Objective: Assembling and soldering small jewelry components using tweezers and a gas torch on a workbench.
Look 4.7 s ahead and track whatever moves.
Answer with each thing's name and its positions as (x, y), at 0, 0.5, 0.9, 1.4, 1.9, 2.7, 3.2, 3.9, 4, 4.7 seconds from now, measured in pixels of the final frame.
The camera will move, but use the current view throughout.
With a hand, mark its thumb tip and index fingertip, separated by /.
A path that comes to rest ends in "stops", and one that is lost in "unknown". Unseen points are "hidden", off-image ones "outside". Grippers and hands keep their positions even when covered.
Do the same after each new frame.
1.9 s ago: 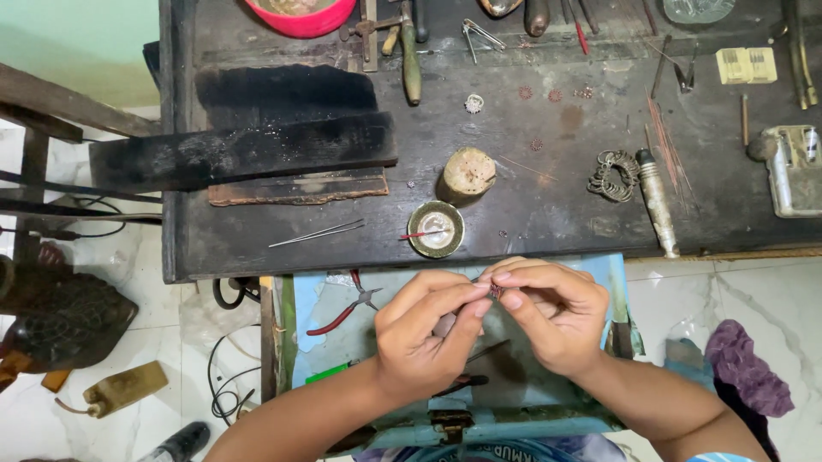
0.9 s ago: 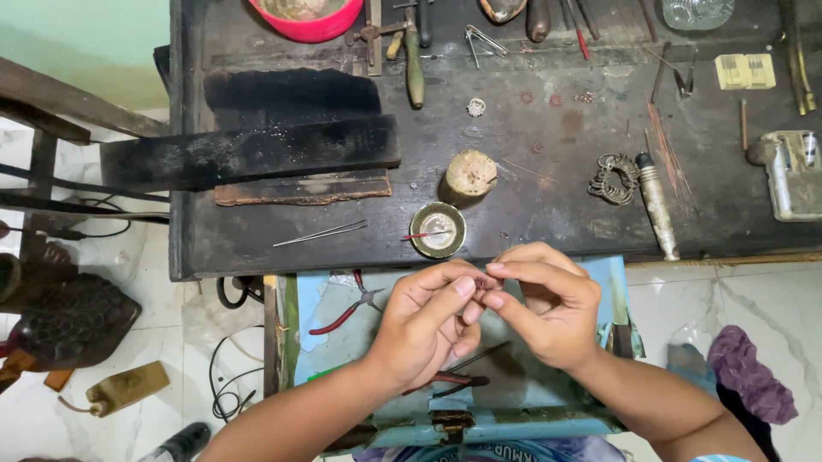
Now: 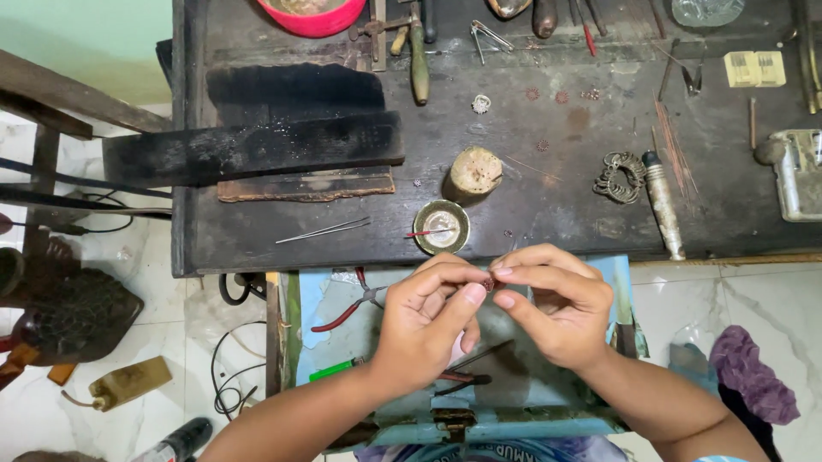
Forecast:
small copper jewelry piece: (491, 284) (492, 284) (492, 288) (493, 288) (509, 245) (506, 237) (501, 236) (500, 238) stops
left hand: (478, 293)/(488, 283) (478, 292)/(493, 281) (486, 297)/(492, 283) (481, 291)/(487, 277) (406, 241)/(397, 215) (406, 237)/(410, 235) (406, 234)/(410, 236) (407, 233)/(410, 236) (407, 234)/(410, 236) (411, 237)/(414, 242)
right hand: (498, 294)/(501, 277) (502, 288)/(501, 277) (502, 295)/(498, 280) (496, 295)/(498, 279) (513, 261)/(516, 243) (509, 245)/(511, 229) (505, 246)/(509, 230) stops

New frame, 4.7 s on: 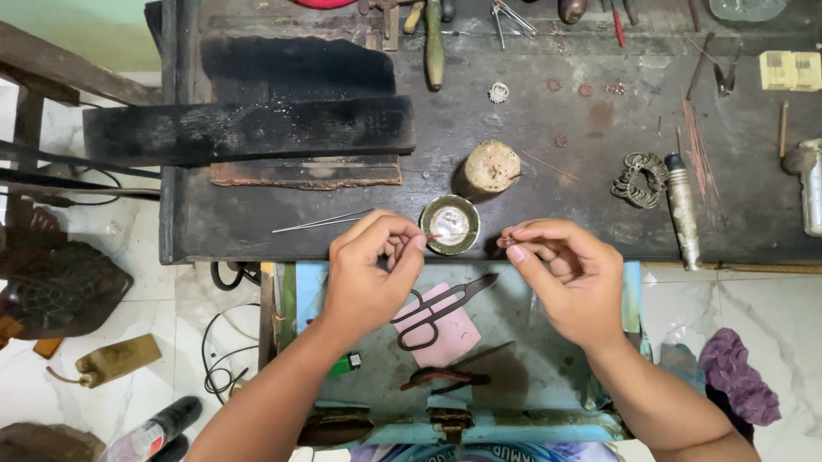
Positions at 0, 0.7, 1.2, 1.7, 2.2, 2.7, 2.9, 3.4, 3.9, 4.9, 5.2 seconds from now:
small copper jewelry piece: (506, 240) (501, 269) (500, 269) (499, 270) (499, 270) (499, 270) (499, 270) (499, 270) (502, 258) (515, 252) (508, 258)
thin red-handled pick: (437, 236) (453, 270) (455, 270) (455, 270) (454, 269) (453, 269) (453, 268) (454, 267) (435, 238) (451, 258) (462, 270)
left hand: (416, 234)/(420, 238) (431, 270)/(432, 273) (432, 270)/(434, 273) (434, 269)/(435, 272) (431, 268)/(433, 269) (434, 269)/(433, 269) (432, 269)/(432, 269) (433, 267)/(432, 267) (412, 239)/(413, 243) (426, 263)/(428, 264) (439, 274)/(439, 274)
right hand: (513, 250)/(517, 236) (508, 276)/(512, 264) (509, 277)/(512, 264) (507, 277)/(511, 265) (507, 277)/(510, 265) (507, 278)/(511, 264) (507, 277)/(510, 265) (502, 278)/(508, 264) (506, 267)/(512, 255) (510, 261)/(530, 251) (503, 268)/(523, 258)

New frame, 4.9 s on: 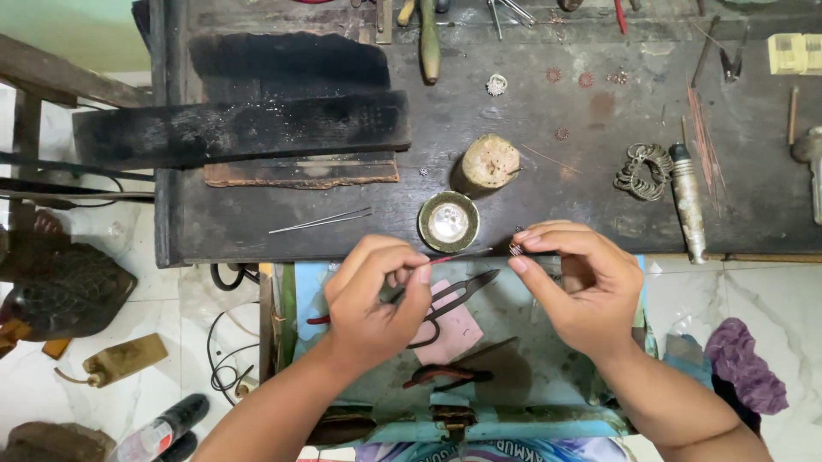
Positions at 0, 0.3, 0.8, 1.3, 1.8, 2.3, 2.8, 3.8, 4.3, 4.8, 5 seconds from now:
small copper jewelry piece: (515, 249) (508, 256) (506, 257) (506, 257) (506, 256) (507, 248) (511, 231) (511, 240) (499, 256) (504, 262) (505, 261)
thin red-handled pick: (448, 258) (460, 270) (460, 269) (459, 269) (448, 258) (433, 223) (432, 222) (438, 225) (454, 263) stops
left hand: (424, 263)/(426, 263) (437, 274)/(437, 273) (438, 273)/(438, 270) (438, 273)/(438, 270) (424, 262)/(424, 261) (412, 225)/(412, 231) (413, 226)/(413, 232) (413, 227)/(416, 232) (428, 265)/(429, 268) stops
right hand: (510, 258)/(530, 248) (503, 265)/(523, 255) (502, 268)/(520, 257) (502, 266)/(520, 256) (505, 267)/(520, 256) (508, 253)/(516, 249) (516, 241)/(522, 225) (512, 244)/(515, 233) (502, 259)/(501, 252) (507, 266)/(505, 257) (508, 267)/(506, 257)

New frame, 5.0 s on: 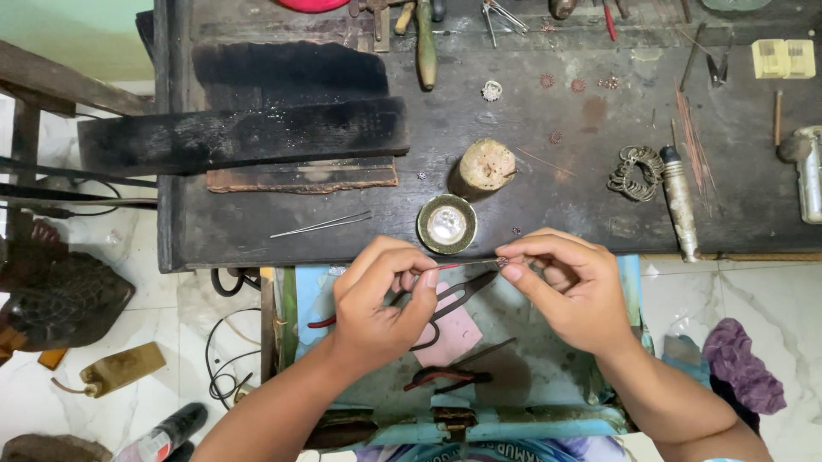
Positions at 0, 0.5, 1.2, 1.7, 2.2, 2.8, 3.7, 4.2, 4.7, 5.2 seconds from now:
thin red-handled pick: (456, 264) (457, 263) (456, 263) (454, 263) (457, 266) (456, 266) (433, 229) (453, 278) stops
left hand: (430, 266)/(432, 267) (433, 265)/(435, 266) (431, 264)/(433, 264) (430, 264)/(432, 265) (433, 268)/(434, 268) (432, 268)/(434, 268) (412, 233)/(415, 238) (431, 283)/(430, 282) (435, 278)/(435, 275) (430, 271)/(430, 271)

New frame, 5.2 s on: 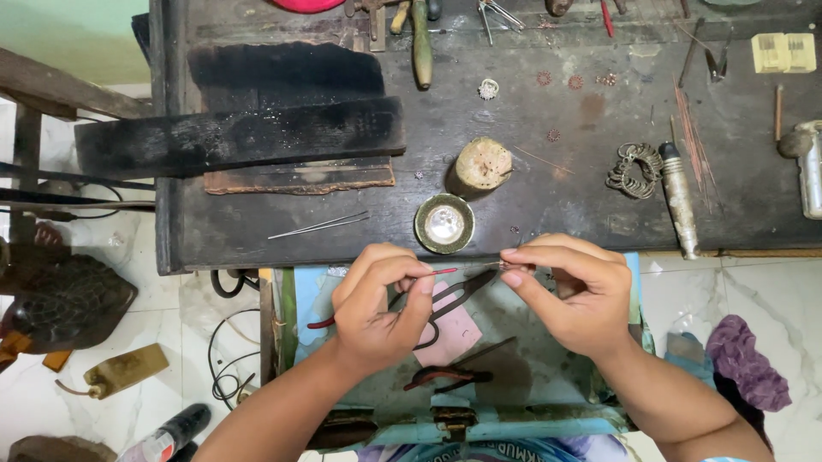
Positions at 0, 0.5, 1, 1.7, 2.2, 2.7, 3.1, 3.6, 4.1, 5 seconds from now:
small copper jewelry piece: (503, 264) (505, 265) (505, 263) (489, 272) (471, 271) (434, 249) (327, 129) (338, 122) (339, 129) (339, 129)
thin red-handled pick: (453, 271) (457, 271) (448, 262) (425, 237) stops
blue-lined workbench drawer: (457, 346) (457, 346) (457, 346) (457, 346) (457, 346) (457, 346) (457, 346) (460, 330) (462, 327) (454, 301)
left hand: (428, 271)/(427, 271) (432, 271)/(432, 271) (423, 262)/(423, 262) (458, 282)/(462, 258) (465, 282)/(474, 269) (433, 256)/(432, 242) (324, 135)/(318, 128) (337, 132)/(334, 126) (336, 137)/(338, 124) (338, 140)/(338, 128)
right hand: (506, 269)/(510, 258) (509, 272)/(511, 263) (509, 270)/(512, 259) (498, 275)/(498, 276) (485, 278)/(483, 276) (481, 276)/(488, 244) (436, 340)/(424, 306) (394, 435)/(362, 406) (393, 425)/(363, 413) (408, 374)/(384, 335)

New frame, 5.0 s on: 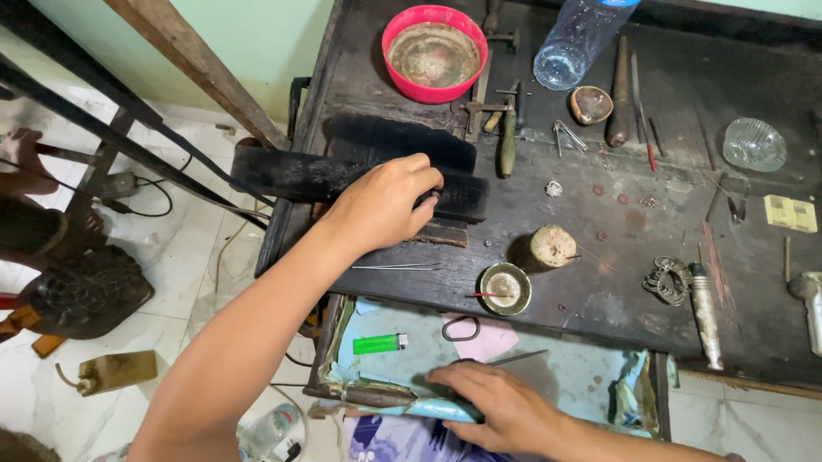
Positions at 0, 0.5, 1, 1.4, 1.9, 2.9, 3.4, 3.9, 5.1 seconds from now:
green lighter: (379, 344) (379, 344) (379, 344) (379, 344) (379, 344) (379, 344) (392, 324) (422, 312) (408, 367)
long-necked metal gas torch: hidden hidden hidden hidden hidden (253, 346) (453, 322) (514, 329) (460, 332)
left hand: (433, 201)/(434, 192) (432, 198)/(427, 194) (431, 200)/(433, 187) (198, 233)/(195, 228) (216, 199)/(222, 194) (327, 416)/(339, 405) (394, 338)/(389, 331) (443, 315)/(432, 312) (427, 355)/(419, 342)
right hand: (446, 422)/(430, 379) (446, 421)/(441, 367) (445, 422)/(441, 368) (448, 421)/(434, 381) (426, 425)/(423, 378) (356, 450)/(365, 433) (472, 407)/(449, 402) (499, 415)/(522, 361) (448, 410)/(471, 344)

